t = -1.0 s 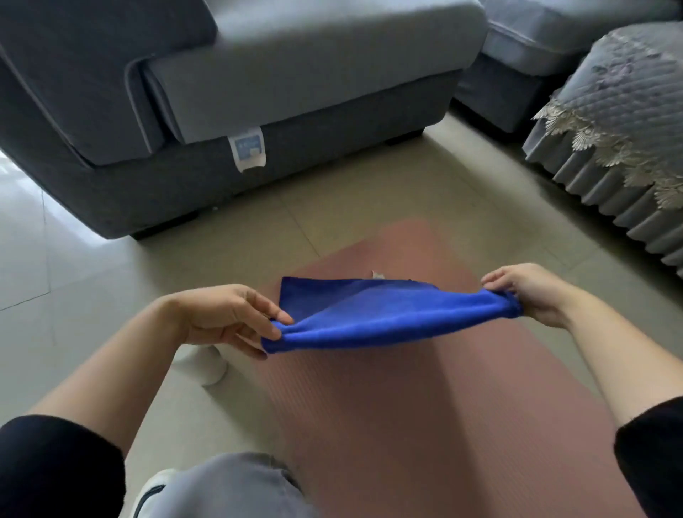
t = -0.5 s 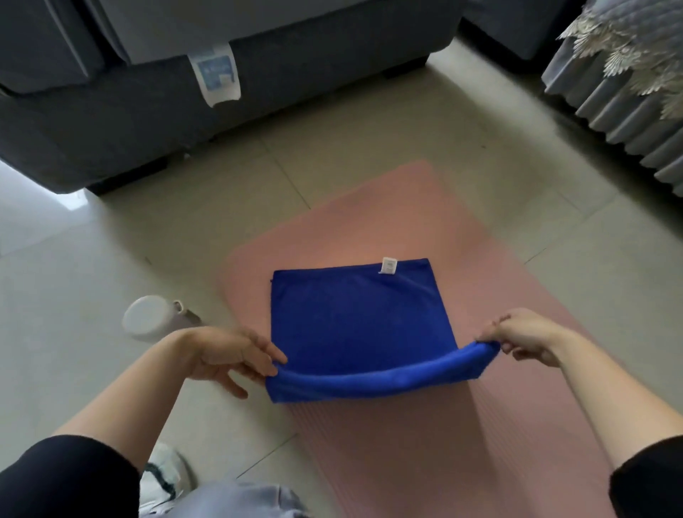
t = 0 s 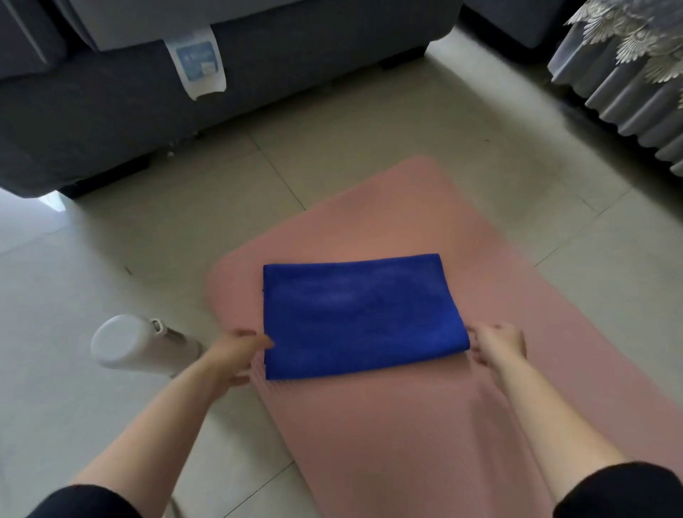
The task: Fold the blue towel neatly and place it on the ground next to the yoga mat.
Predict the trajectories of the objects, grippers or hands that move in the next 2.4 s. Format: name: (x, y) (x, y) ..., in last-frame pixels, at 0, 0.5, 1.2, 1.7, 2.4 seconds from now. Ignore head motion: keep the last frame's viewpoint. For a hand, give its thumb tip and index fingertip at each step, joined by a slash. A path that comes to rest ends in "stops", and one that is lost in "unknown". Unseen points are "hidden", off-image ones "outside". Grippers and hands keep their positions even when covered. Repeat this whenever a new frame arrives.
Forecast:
blue towel: (361, 316) (357, 314) (309, 313) (271, 342) (80, 478)
left hand: (272, 343)/(264, 338) (281, 357)/(278, 355) (279, 335)/(257, 319) (212, 339)/(234, 358) (16, 482)/(58, 466)
right hand: (464, 326)/(473, 330) (443, 323)/(449, 329) (327, 380)/(327, 335) (291, 346)/(288, 332) (69, 454)/(95, 446)

